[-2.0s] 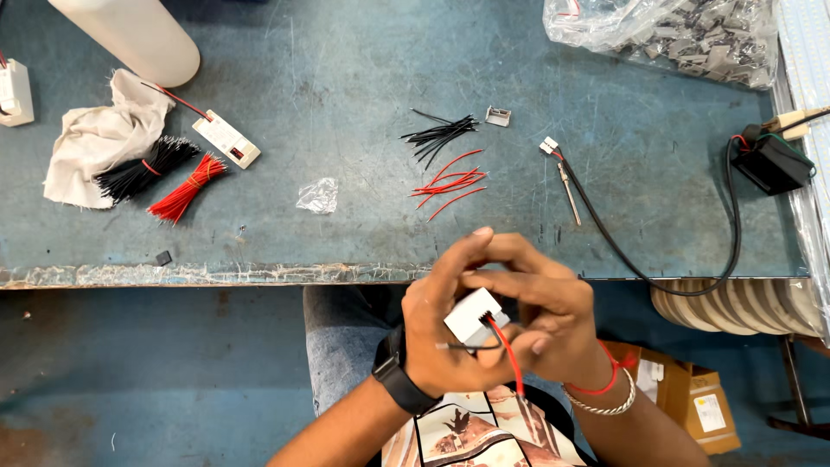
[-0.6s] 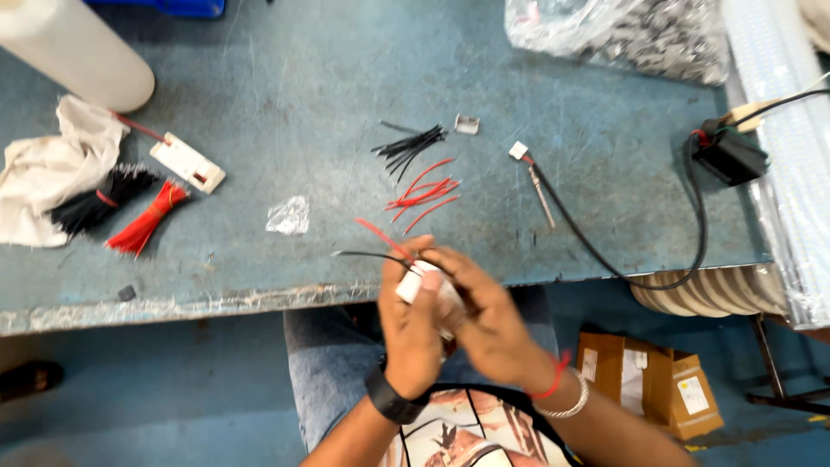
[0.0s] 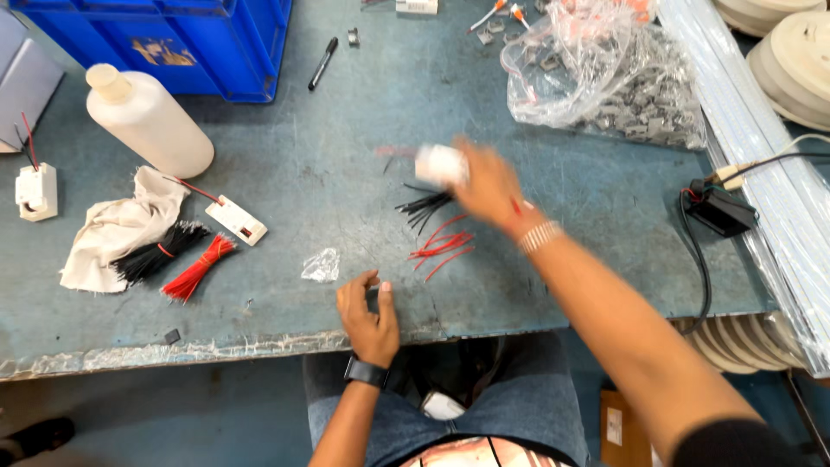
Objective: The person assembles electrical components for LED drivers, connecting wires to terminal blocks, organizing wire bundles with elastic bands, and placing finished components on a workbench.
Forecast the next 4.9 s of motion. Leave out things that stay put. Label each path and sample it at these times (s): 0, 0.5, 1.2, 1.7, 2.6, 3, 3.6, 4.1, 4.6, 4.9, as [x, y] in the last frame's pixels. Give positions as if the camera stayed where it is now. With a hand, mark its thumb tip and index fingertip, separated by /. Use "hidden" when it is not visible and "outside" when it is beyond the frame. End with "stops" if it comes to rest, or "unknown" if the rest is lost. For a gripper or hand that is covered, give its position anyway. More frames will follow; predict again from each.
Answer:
white LED driver with red and black leads: [441, 166] [451, 48] stops
white LED driver with red and black leads: [236, 219] [236, 219] [213, 203] [449, 269] [459, 292] [456, 289] [454, 289] [452, 289] [441, 292] [440, 296]
small gray plastic terminal cover: [475, 184] [475, 184] [475, 184] [475, 184] [470, 186] [487, 192] [487, 267] [478, 270] [449, 286] [434, 294]
left hand: [386, 285]/[376, 273] [370, 288]/[358, 279] [231, 210]/[195, 192] [450, 307]/[423, 281] [426, 294]/[422, 296] [424, 291]/[422, 292] [426, 292]/[424, 295] [424, 293]/[423, 295] stops
right hand: [451, 184]/[459, 142] [482, 247]/[486, 229] [495, 250]/[497, 239] [464, 283]/[452, 260] [481, 192]/[461, 170] [487, 193]/[482, 187] [495, 269]/[486, 255] [473, 283]/[473, 258] [453, 304]/[436, 266] [444, 311]/[428, 282]

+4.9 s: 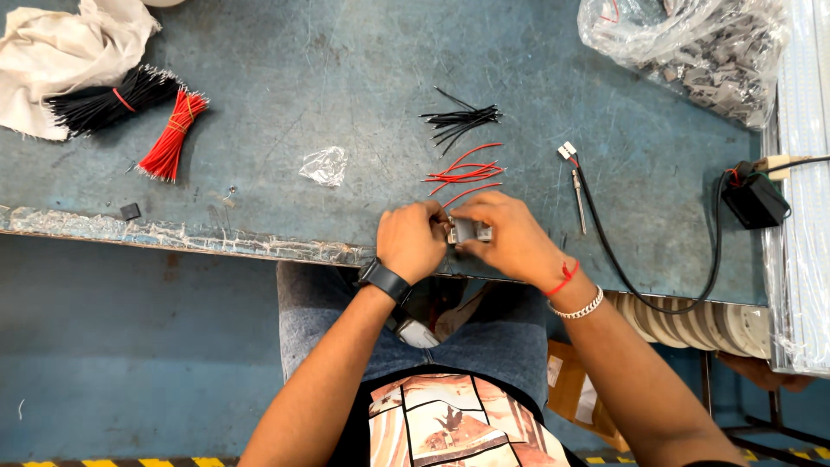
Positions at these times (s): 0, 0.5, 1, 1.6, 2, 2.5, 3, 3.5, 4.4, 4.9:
white LED driver with red and black leads: [468, 232] [470, 233] [471, 231] [492, 283] [494, 294] [453, 260] [506, 159] outside stops
white LED driver with red and black leads: outside outside outside outside outside outside outside outside outside [116, 3]
small gray plastic terminal cover: [466, 230] [464, 231] [467, 229] [502, 293] [504, 306] [443, 238] [501, 144] outside stops
left hand: [440, 225]/[443, 227] [445, 227]/[444, 227] [449, 231]/[450, 219] [555, 303]/[508, 205] [573, 312]/[536, 236] [442, 201]/[459, 194] [389, 192]/[379, 176] [383, 186]/[373, 172] [25, 14]/outside [214, 143]/[184, 111]
right hand: [465, 248]/[455, 214] [460, 244]/[451, 217] [461, 252]/[460, 218] [480, 299]/[485, 265] [537, 303]/[501, 265] [467, 275]/[474, 212] [511, 186]/[515, 164] [488, 171]/[495, 148] [501, 220]/[505, 207] [512, 211]/[521, 196]

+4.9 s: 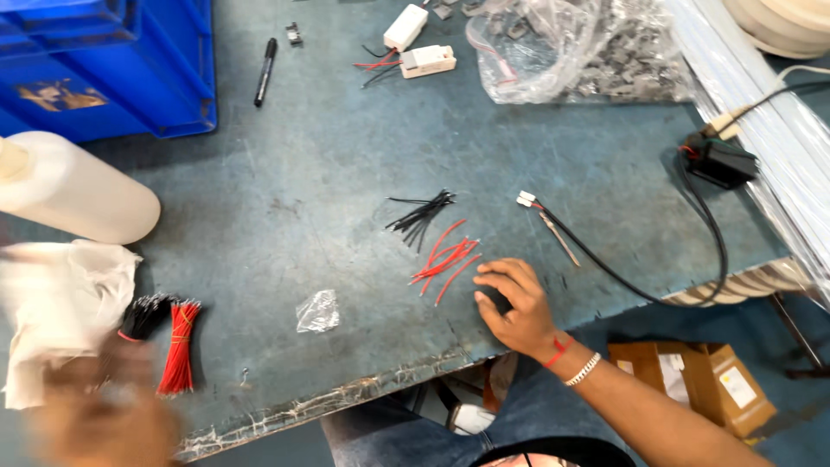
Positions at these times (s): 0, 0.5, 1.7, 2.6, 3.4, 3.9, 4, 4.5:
white LED driver with red and black leads: [58, 305] [486, 331] [446, 303] [447, 309] [447, 317] [446, 324] [445, 325] [437, 325]
small gray plastic terminal cover: hidden hidden hidden [505, 234] [477, 281] [459, 311] [459, 313] [436, 321]
left hand: [184, 369]/[147, 356] [474, 386]/[466, 367] [412, 322]/[412, 319] [413, 327]/[413, 324] [418, 323]/[419, 319] [420, 329]/[421, 325] [419, 331]/[420, 325] [412, 326]/[411, 325]
right hand: [477, 294]/[478, 279] [468, 345]/[452, 327] [540, 86]/[542, 80] [500, 245]/[503, 237] [465, 327]/[457, 304] [460, 328]/[445, 306] [460, 333]/[444, 309] [440, 337]/[424, 309]

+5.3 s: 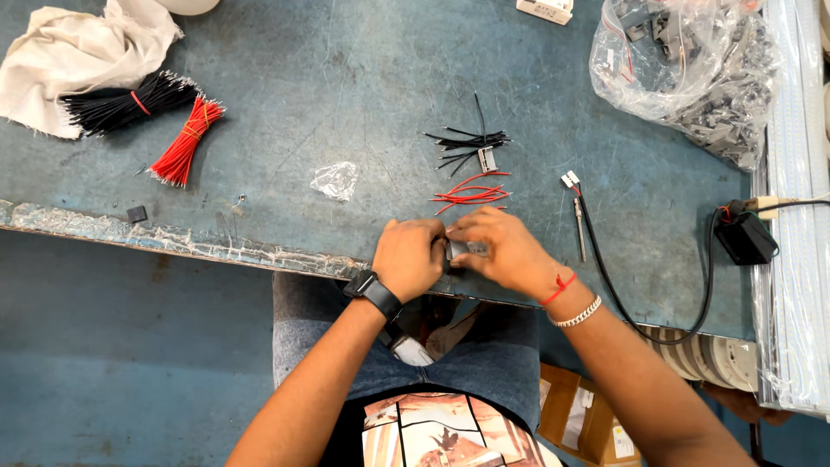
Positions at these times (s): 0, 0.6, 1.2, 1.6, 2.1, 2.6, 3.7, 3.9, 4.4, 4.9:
white LED driver with red and black leads: [463, 252] [527, 267] [528, 341] [534, 356] [537, 356] [520, 358] [533, 368] [533, 370] [512, 330] [502, 251]
small gray plastic terminal cover: [458, 250] [543, 272] [545, 353] [553, 370] [555, 369] [538, 368] [543, 378] [544, 381] [520, 345] [505, 233]
left hand: [438, 243]/[439, 242] [465, 276]/[463, 202] [559, 392]/[531, 280] [566, 425]/[535, 300] [539, 447]/[530, 296] [562, 403]/[529, 300] [563, 410]/[539, 355] [558, 411]/[535, 359] [533, 340]/[517, 336] [481, 259]/[452, 213]
right hand: [456, 264]/[450, 236] [510, 289]/[527, 243] [499, 375]/[535, 308] [509, 383]/[548, 325] [506, 389]/[548, 326] [522, 386]/[540, 319] [534, 414]/[501, 344] [544, 416]/[498, 343] [530, 320]/[492, 295] [493, 274]/[496, 239]

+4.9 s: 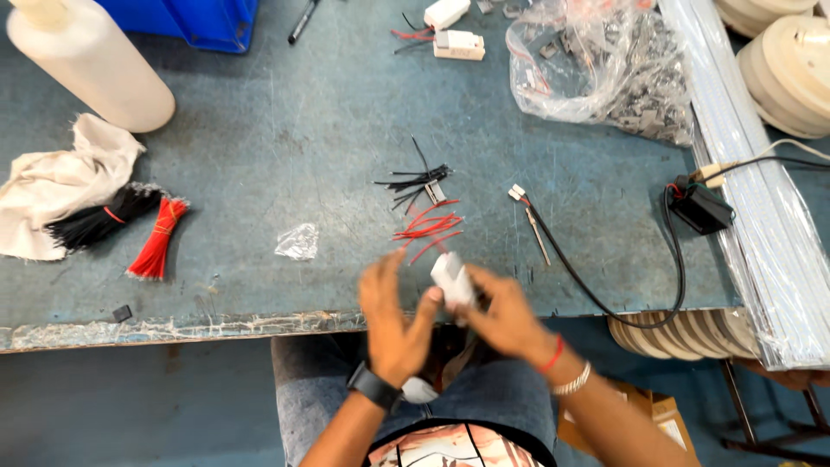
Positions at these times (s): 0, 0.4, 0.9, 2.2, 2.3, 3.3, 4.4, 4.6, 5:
white LED driver with red and black leads: [454, 282] [484, 82] [491, 68] stops
small gray plastic terminal cover: [453, 265] [469, 69] [471, 59] stops
small bunch of loose black wires: [416, 180] [416, 180] [424, 177] [415, 186] [416, 185] [450, 186] [432, 180] stops
thick bundle of black wires: [105, 217] [105, 217] [105, 217] [105, 217] [105, 217] [107, 234] [401, 294] [422, 304] [436, 328]
red rubber band: [113, 214] [113, 214] [113, 214] [113, 214] [113, 214] hidden [402, 289] [421, 313] [436, 340]
left hand: [436, 293]/[403, 256] [397, 260]/[369, 236] [396, 260]/[374, 238] [395, 264]/[378, 244] [396, 264]/[379, 244] [181, 195]/[162, 173] [418, 294]/[414, 258] [445, 323]/[432, 280] [445, 353]/[424, 298]
right hand: [455, 305]/[452, 272] [487, 130]/[503, 106] [457, 176]/[436, 154] [436, 189]/[436, 179] [437, 188]/[438, 180] [462, 200]/[471, 177] [437, 264]/[435, 248] [434, 313]/[431, 298] [444, 343]/[449, 333]

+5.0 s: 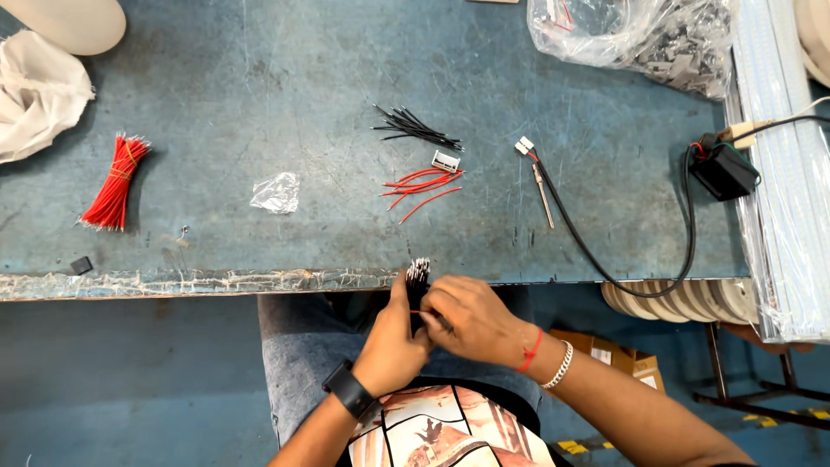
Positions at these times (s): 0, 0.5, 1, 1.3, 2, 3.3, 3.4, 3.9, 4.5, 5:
thick bundle of black wires: [418, 301] [432, 273] [427, 299] [419, 260] [508, 231] [474, 233] [479, 241] [462, 237] [381, 254] [335, 249]
red rubber band: [419, 313] [431, 264] [524, 169] [506, 176] [506, 176] [506, 176] [506, 176] [506, 176] [506, 176] hidden
left hand: [429, 325]/[408, 265] [440, 292]/[431, 246] [435, 310]/[428, 261] [433, 278]/[433, 252] [488, 252]/[448, 159] [501, 230]/[495, 200] [503, 235]/[496, 197] [490, 282]/[429, 178] [372, 223]/[388, 235] [318, 208]/[336, 212]
right hand: [427, 316]/[432, 307] [444, 257]/[455, 251] [524, 170]/[529, 169] [519, 162]/[518, 159] [480, 210]/[467, 210] [443, 240]/[456, 218] [445, 241]/[454, 221] [432, 244]/[447, 246] [397, 288]/[388, 250] [416, 147]/[431, 134]

